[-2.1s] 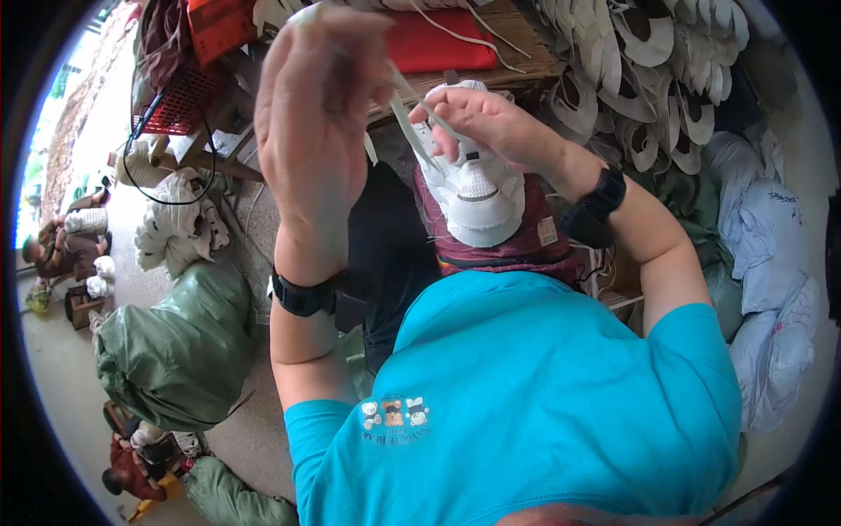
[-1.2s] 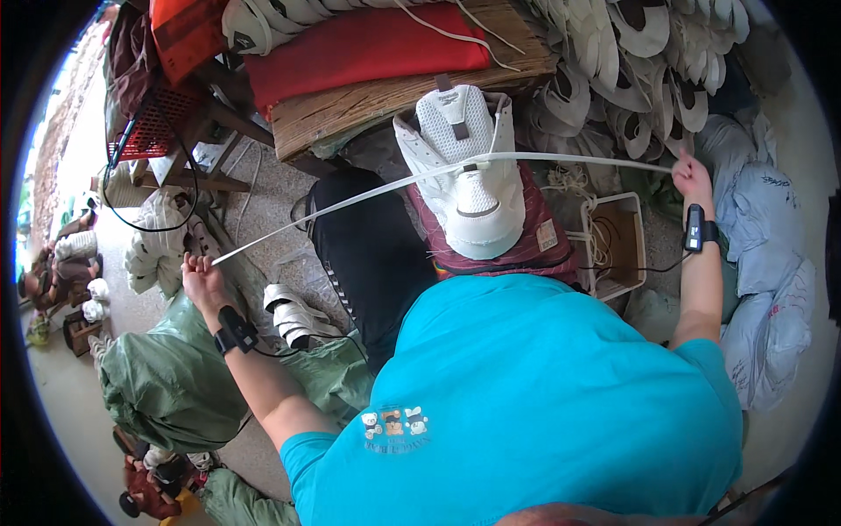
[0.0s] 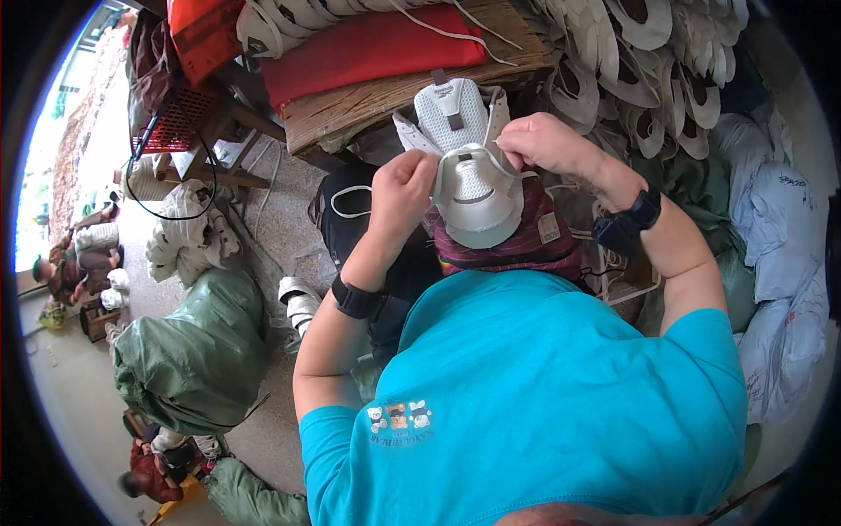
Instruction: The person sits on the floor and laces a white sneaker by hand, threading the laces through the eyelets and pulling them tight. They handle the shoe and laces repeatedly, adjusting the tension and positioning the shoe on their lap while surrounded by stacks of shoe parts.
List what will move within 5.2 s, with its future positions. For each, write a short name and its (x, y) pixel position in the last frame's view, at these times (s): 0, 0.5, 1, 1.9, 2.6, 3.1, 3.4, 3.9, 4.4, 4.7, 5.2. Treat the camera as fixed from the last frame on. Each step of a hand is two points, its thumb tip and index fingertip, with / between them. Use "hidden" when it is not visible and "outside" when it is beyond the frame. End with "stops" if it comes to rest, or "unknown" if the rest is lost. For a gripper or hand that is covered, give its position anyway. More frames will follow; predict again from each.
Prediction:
white sneaker upper: (467, 167) (467, 167) (468, 166) (468, 176) (465, 168) (469, 164) (482, 187) (464, 165) stops
flat white shoelace: (465, 150) (464, 151) (465, 149) (464, 155) (457, 161) (464, 155) (459, 147) (452, 136) (448, 145) (458, 145) (460, 146)
left hand: (432, 157)/(434, 179) (422, 168)/(429, 137) (433, 166)/(426, 153) (441, 100)/(441, 116) (440, 187)/(432, 182) (424, 142)/(419, 151) (500, 161)/(498, 138) (243, 121)/(263, 112) (198, 171)/(207, 169) (190, 175)/(195, 170) (262, 159)/(275, 148)
right hand: (500, 140)/(517, 163) (500, 142)/(488, 119) (502, 152)/(501, 127) (462, 102)/(473, 115) outside unknown

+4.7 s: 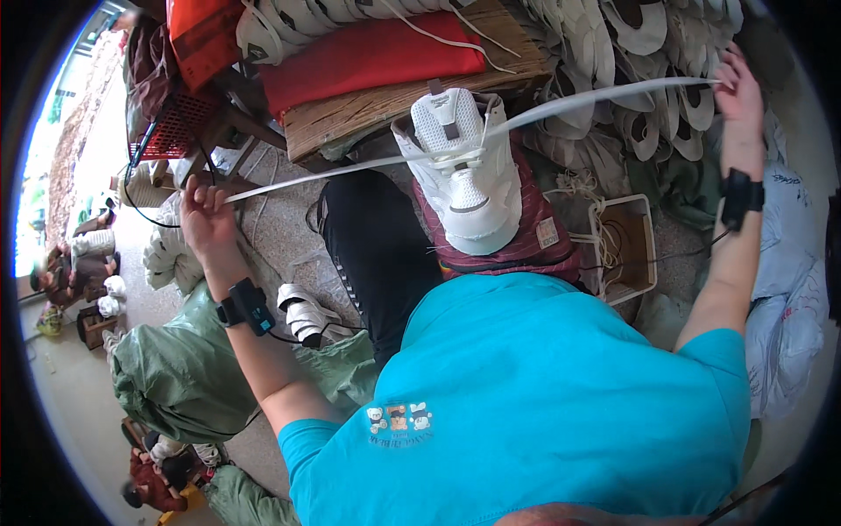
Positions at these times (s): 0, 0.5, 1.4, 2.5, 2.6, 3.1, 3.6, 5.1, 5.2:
white sneaker upper: (464, 171) (464, 171) (464, 174) (465, 172) (464, 173) (464, 173) (469, 184) (465, 148) (467, 146)
left hand: (187, 187)/(193, 182) (260, 171)/(273, 159) (419, 164)/(429, 182) (424, 147)/(426, 155) (415, 136)/(423, 147) (425, 136)/(417, 134) (441, 149)/(438, 139) (432, 152)/(429, 146) (435, 152)/(432, 146)
right hand: (730, 55)/(725, 42) (578, 101)/(571, 98) (496, 136)/(494, 126) (485, 136)/(493, 133) (477, 125)/(483, 129) (480, 124)/(476, 115) (468, 134)/(468, 127) (445, 254)/(437, 251) (443, 252)/(438, 250)

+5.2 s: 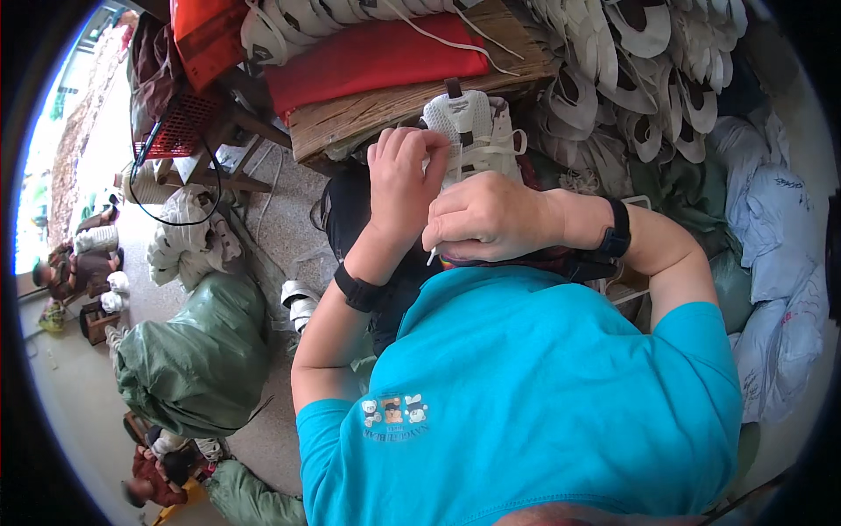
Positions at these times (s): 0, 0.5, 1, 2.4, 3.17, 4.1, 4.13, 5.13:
white sneaker upper: (473, 147) (476, 193) (474, 178) stops
flat white shoelace: (476, 151) (461, 184) (468, 158) (464, 148) stops
left hand: (441, 153)/(438, 146) (452, 141)/(450, 130) (448, 144)/(446, 134) (393, 172)/(390, 155) (416, 159)/(408, 154) (336, 165)/(337, 159) (335, 165)/(337, 161) (330, 167)/(333, 155)
right hand: (447, 251)/(441, 249) (466, 176)/(461, 168) (479, 128)/(481, 122) (503, 112)/(497, 99) (537, 110)/(534, 97) (569, 137)/(564, 147) (566, 139)/(560, 146) (571, 112)/(565, 99)

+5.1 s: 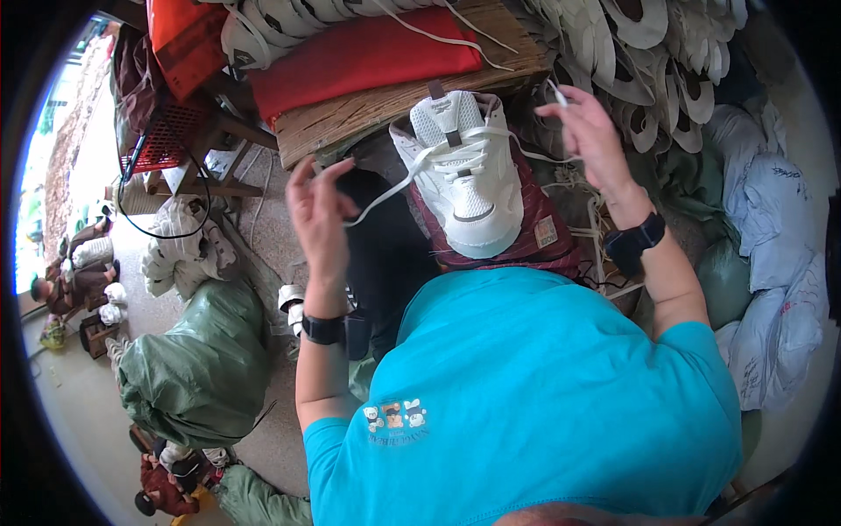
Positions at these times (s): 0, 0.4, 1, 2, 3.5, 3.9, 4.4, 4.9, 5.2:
left hand: (319, 175)/(322, 161) (412, 158)/(413, 165) (410, 156)/(399, 154) (410, 150)/(404, 147) (430, 100)/(431, 118) (393, 106)/(395, 96) (305, 135)/(309, 133) (320, 130)/(319, 126) (337, 145)/(343, 140)
right hand: (567, 106)/(560, 93) (512, 133)/(505, 140) (504, 125)/(510, 136) (502, 131)/(487, 106) (474, 108)/(469, 107) (401, 124)/(391, 131) (534, 57)/(520, 65) (506, 120)/(510, 126) (501, 117)/(509, 119)

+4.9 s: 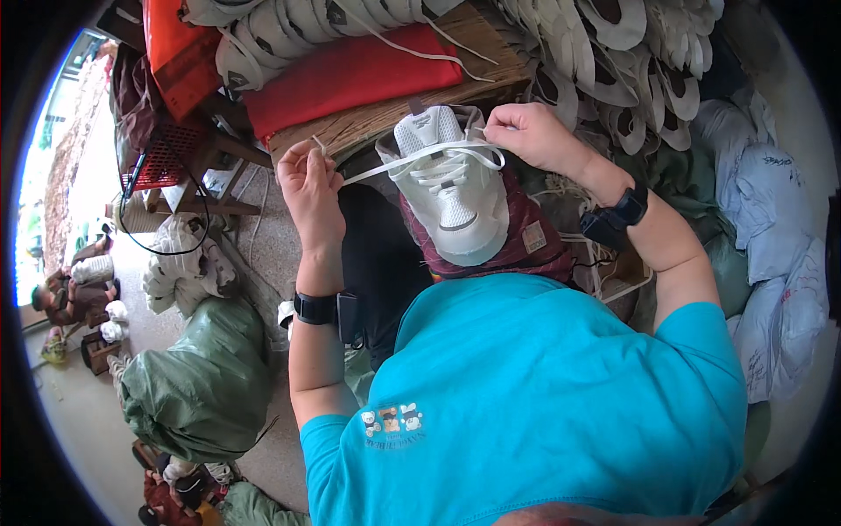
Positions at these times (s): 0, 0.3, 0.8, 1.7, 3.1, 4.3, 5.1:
white sneaker upper: (451, 184) (451, 183) (446, 186) (449, 185) (441, 190) (544, 174) outside
flat white shoelace: (443, 156) (443, 156) (441, 157) (442, 155) (438, 157) (524, 280) (390, 36)
white bundling cord: (418, 54) (418, 54) (418, 54) (418, 54) (418, 54) (418, 54) outside
left hand: (312, 147)/(311, 144) (328, 161)/(334, 157) (369, 170)/(371, 159) (382, 164)/(382, 165) (397, 164)/(384, 159) (407, 103)/(416, 94) outside
right hand: (490, 130)/(494, 136) (485, 127)/(492, 129) (488, 128)/(478, 113) (439, 74)/(440, 82) (434, 96)/(433, 93) (632, 106)/(500, 133) outside

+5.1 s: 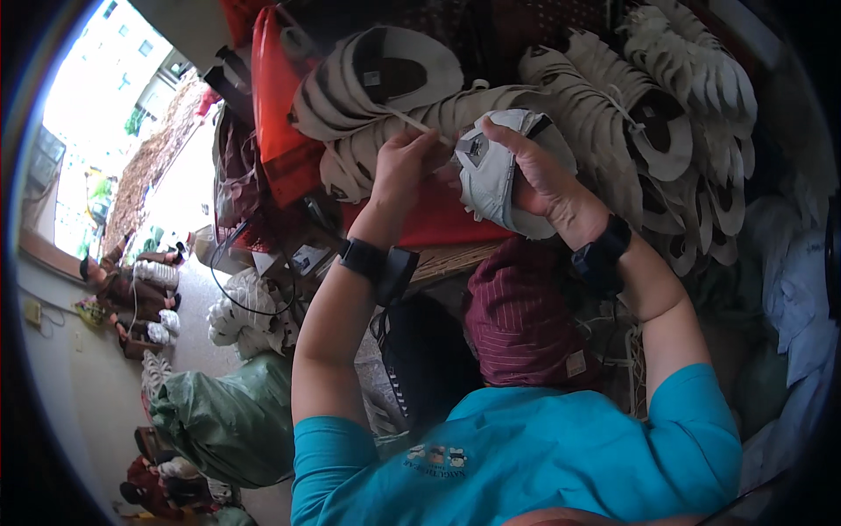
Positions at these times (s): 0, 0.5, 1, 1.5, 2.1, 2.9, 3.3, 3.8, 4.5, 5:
white sneaker upper: (510, 171) (533, 167) (469, 41) (435, 49) (432, 60) (448, 35) (460, 52) (460, 52) (460, 52) hidden
white bundling cord: (418, 125) (432, 122) (400, 104) (337, 187) (316, 167) hidden hidden hidden (517, 180) (542, 131)
left hand: (433, 131)/(435, 135) (372, 171)/(356, 169) (363, 190)/(349, 190) (367, 196)/(357, 196) (353, 161)/(346, 155) (413, 78)/(436, 96) (415, 71)/(436, 74) (444, 97)/(451, 92) (320, 300)/(333, 298) (367, 437)/(370, 438)
right hand: (490, 118)/(462, 137) (476, 131)/(458, 147) (389, 30)/(414, 41) (357, 50)/(395, 59) (355, 60)/(408, 64) (409, 74)/(399, 70) (436, 93)/(406, 91) (474, 127)/(445, 131) (535, 206)/(527, 208) (535, 164)/(534, 149)

